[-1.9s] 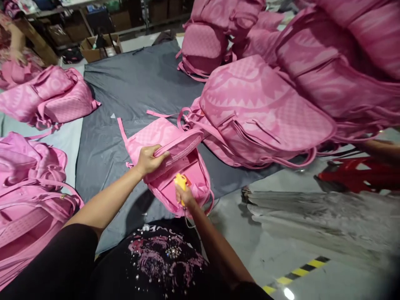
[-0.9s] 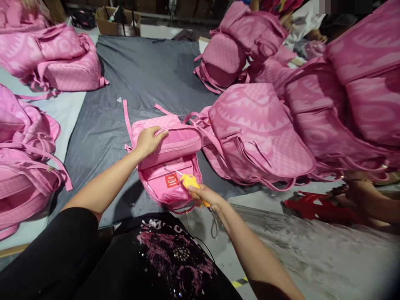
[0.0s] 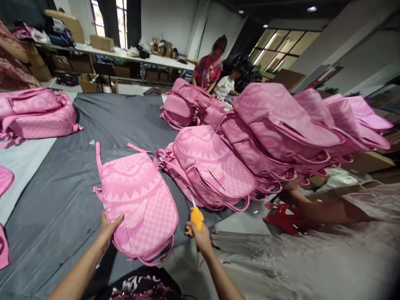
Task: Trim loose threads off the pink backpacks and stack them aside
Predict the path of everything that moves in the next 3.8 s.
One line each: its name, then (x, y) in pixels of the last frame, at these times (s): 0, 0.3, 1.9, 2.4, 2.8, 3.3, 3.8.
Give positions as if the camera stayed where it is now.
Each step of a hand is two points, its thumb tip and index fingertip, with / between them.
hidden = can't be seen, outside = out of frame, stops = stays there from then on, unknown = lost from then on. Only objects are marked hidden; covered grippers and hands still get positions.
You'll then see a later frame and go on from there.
yellow-handled thread trimming tool: (197, 217) (177, 206) hidden hidden (158, 198) (160, 196) (160, 234)
pink patterned backpack: (136, 206) (136, 208) (198, 153) stops
pink patterned backpack: hidden hidden (103, 211) (88, 215) (104, 204) (105, 201) (112, 198)
right hand: (189, 218)/(190, 223) (171, 208)/(170, 206) unknown

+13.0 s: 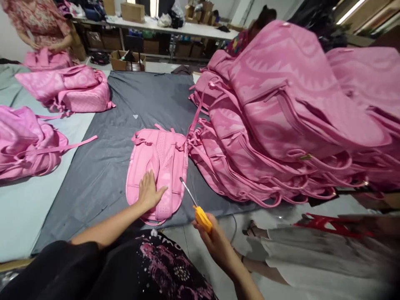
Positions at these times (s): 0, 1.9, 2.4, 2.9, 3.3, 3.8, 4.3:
yellow-handled thread trimming tool: (202, 218) (189, 163) (200, 180) (182, 216) (182, 211) (187, 210) (173, 233)
left hand: (165, 185)/(152, 169) (172, 200)/(169, 183) (169, 191)/(168, 181) (134, 179)/(137, 181) (137, 176)/(147, 177) (133, 174)/(149, 174) (144, 192)/(143, 185)
right hand: (202, 224)/(200, 219) (188, 161)/(194, 161) (200, 177)/(205, 174) (182, 222)/(186, 224) (180, 216)/(185, 217) (184, 219)/(188, 220) (168, 238)/(172, 239)

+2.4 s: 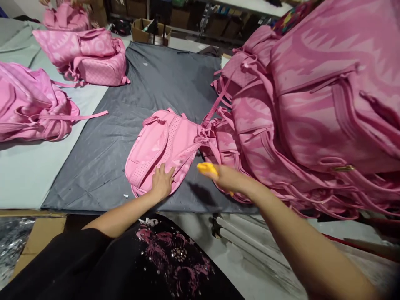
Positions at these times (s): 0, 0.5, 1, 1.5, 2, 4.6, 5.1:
yellow-handled thread trimming tool: (208, 170) (181, 202) (181, 197) (186, 198) (168, 215) (156, 187) (169, 198)
pink patterned backpack: (162, 154) (164, 153) (167, 150) (163, 148) (160, 151) (131, 140) (125, 146)
left hand: (172, 176)/(173, 166) (139, 158)/(142, 160) (142, 155)/(152, 158) (139, 153)/(154, 156) (147, 172)/(147, 165) (136, 128)/(131, 138) (130, 128)/(125, 139)
right hand: (208, 167)/(214, 165) (179, 207)/(183, 210) (179, 201)/(183, 204) (182, 205)/(186, 206) (164, 218)/(167, 220) (150, 183)/(157, 185) (168, 189)/(171, 199)

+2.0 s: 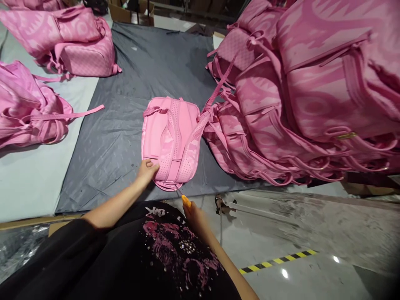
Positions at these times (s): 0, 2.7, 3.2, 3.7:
yellow-handled thread trimming tool: (186, 202) (172, 177) (186, 186) (166, 170)
pink patterned backpack: (171, 142) (147, 133) (140, 140) (147, 135)
left hand: (161, 164)/(159, 158) (152, 119)/(145, 131) (143, 120)/(138, 133) (151, 118)/(144, 131)
right hand: (183, 205)/(185, 206) (166, 174)/(172, 175) (183, 178)/(188, 186) (164, 169)/(161, 177)

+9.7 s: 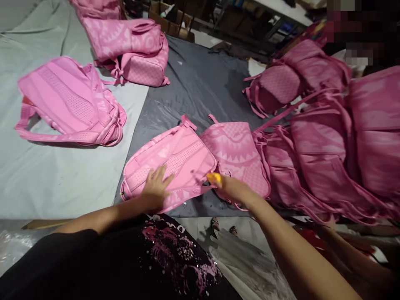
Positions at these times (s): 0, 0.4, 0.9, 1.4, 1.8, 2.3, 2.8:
yellow-handled thread trimming tool: (214, 179) (245, 185) (213, 168) (196, 214) (186, 199) (191, 200) (204, 222)
pink patterned backpack: (169, 167) (169, 164) (169, 157) (172, 155) (176, 153) (174, 151) (171, 149)
left hand: (169, 194)/(173, 175) (155, 171)/(156, 170) (171, 170)/(169, 166) (137, 161)/(137, 164) (147, 159)/(151, 164) (143, 157)/(156, 160) (147, 157)/(157, 157)
right hand: (209, 180)/(215, 180) (234, 191)/(231, 194) (206, 170)/(208, 170) (197, 218)/(200, 219) (184, 204)/(187, 203) (190, 204)/(193, 204) (199, 222)/(199, 222)

